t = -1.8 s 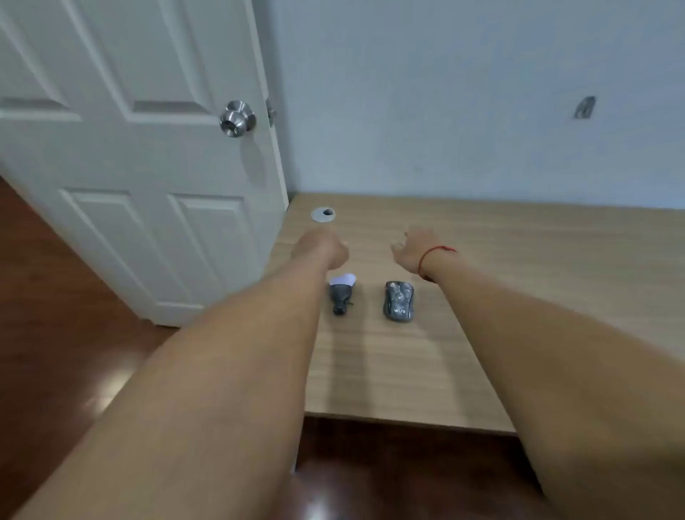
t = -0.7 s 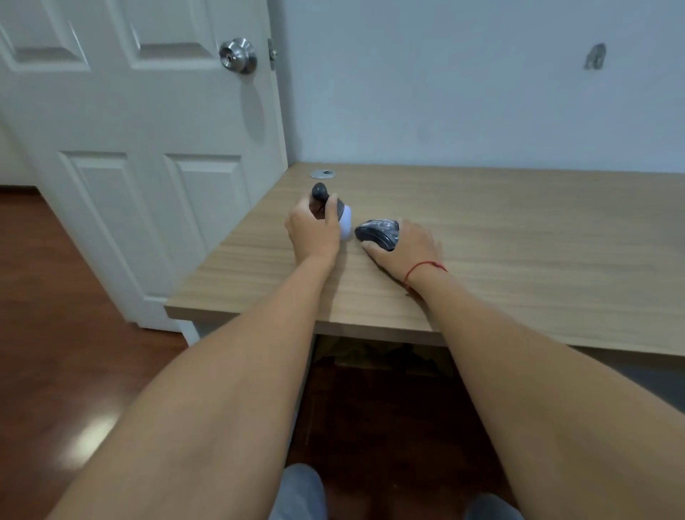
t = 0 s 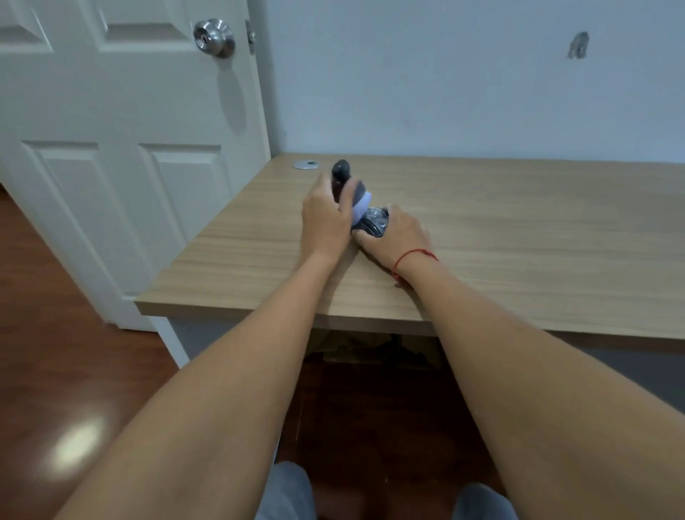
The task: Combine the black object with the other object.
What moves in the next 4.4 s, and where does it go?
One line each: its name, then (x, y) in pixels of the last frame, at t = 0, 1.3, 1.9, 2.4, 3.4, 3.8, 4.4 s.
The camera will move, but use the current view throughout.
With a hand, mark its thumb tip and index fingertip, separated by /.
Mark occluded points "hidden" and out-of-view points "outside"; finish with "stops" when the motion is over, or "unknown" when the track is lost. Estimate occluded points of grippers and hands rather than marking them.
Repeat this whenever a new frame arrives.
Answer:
black cleaning brush with white bristles: (351, 192) (366, 197) (345, 206) (343, 198) (339, 197) (334, 200) (368, 191)
left hand: (351, 179)/(342, 190) (364, 185)/(354, 201) (348, 192)/(340, 201) (344, 185)/(337, 201) (342, 185)/(334, 195) (337, 192)/(327, 202) (366, 179)/(355, 198)
right hand: (355, 231)/(377, 225) (361, 230)/(378, 225) (360, 236)/(378, 226) (360, 234)/(379, 203) (364, 236)/(375, 200) (363, 236)/(374, 200) (362, 232)/(384, 202)

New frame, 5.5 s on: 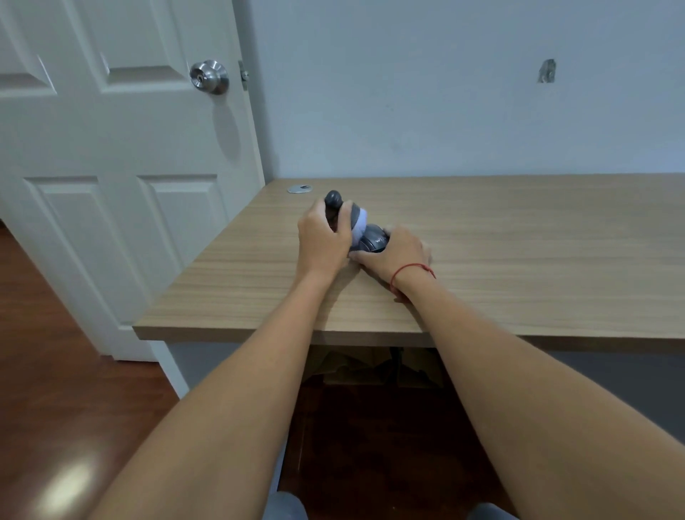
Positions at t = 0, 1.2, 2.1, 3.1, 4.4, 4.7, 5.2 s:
black cleaning brush with white bristles: (345, 215) (359, 220) (341, 213) (348, 220) (349, 212) (350, 217) (331, 214)
black computer mouse: (372, 239) (378, 237) (367, 232) (376, 231) (377, 230) (376, 230) (363, 228)
left hand: (345, 203)/(338, 221) (360, 207)/(346, 226) (344, 206)/(336, 221) (353, 203)/(341, 221) (348, 197)/(342, 217) (354, 202)/(344, 218) (338, 207)/(333, 222)
right hand: (351, 250)/(373, 246) (364, 232)/(378, 249) (356, 254)/(367, 221) (359, 252)/(372, 234) (367, 247)/(375, 219) (361, 243)/(366, 223) (356, 249)/(366, 227)

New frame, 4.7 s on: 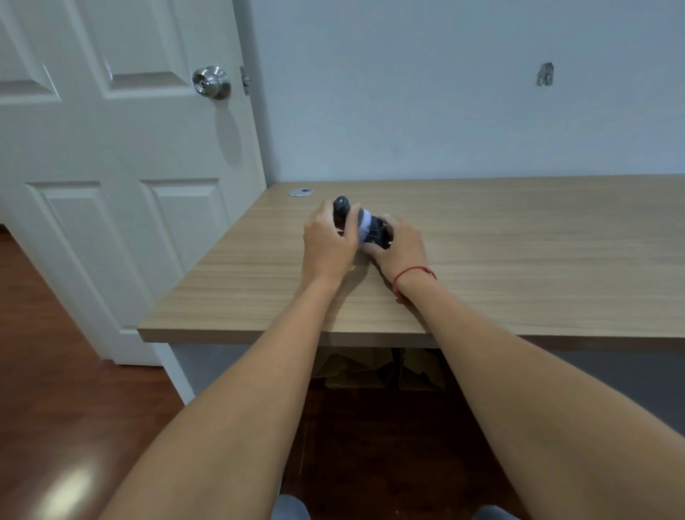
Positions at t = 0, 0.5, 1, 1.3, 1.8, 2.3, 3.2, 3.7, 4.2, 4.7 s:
black cleaning brush with white bristles: (352, 219) (333, 216) (335, 217) (366, 219) (340, 218) (352, 219) (357, 221) (333, 226) (341, 233) (337, 230)
black computer mouse: (378, 232) (364, 230) (367, 229) (382, 231) (372, 231) (373, 239) (375, 243) (368, 241) stops
left hand: (356, 205)/(347, 220) (340, 209)/(335, 224) (338, 206)/(333, 223) (369, 208)/(360, 220) (344, 206)/(338, 225) (355, 213)/(347, 225) (359, 207)/(346, 218) (331, 210)/(326, 225) (335, 214)/(328, 238) (339, 209)/(332, 233)
right hand: (363, 245)/(368, 225) (358, 251)/(367, 229) (355, 245)/(367, 228) (364, 239)/(370, 230) (360, 243)/(376, 228) (355, 237)/(371, 249) (351, 252)/(368, 245) (350, 250)/(370, 242) (357, 249)/(376, 230) (352, 252)/(375, 222)

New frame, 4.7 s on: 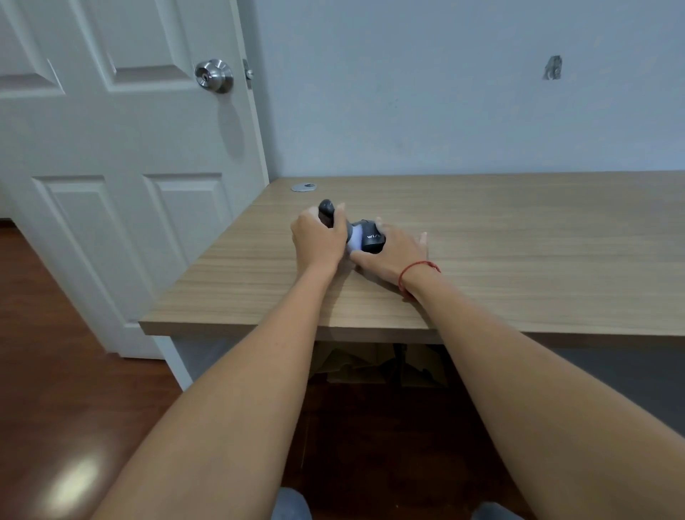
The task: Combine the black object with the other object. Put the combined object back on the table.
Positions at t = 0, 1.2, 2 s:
black cleaning brush with white bristles: (338, 225) (334, 217) (333, 239)
black computer mouse: (369, 236) (368, 238) (387, 228)
left hand: (340, 204)/(334, 228) (338, 198)/(331, 215) (349, 246)/(345, 241)
right hand: (353, 248)/(377, 218) (353, 253)/(364, 247) (371, 229)/(393, 233)

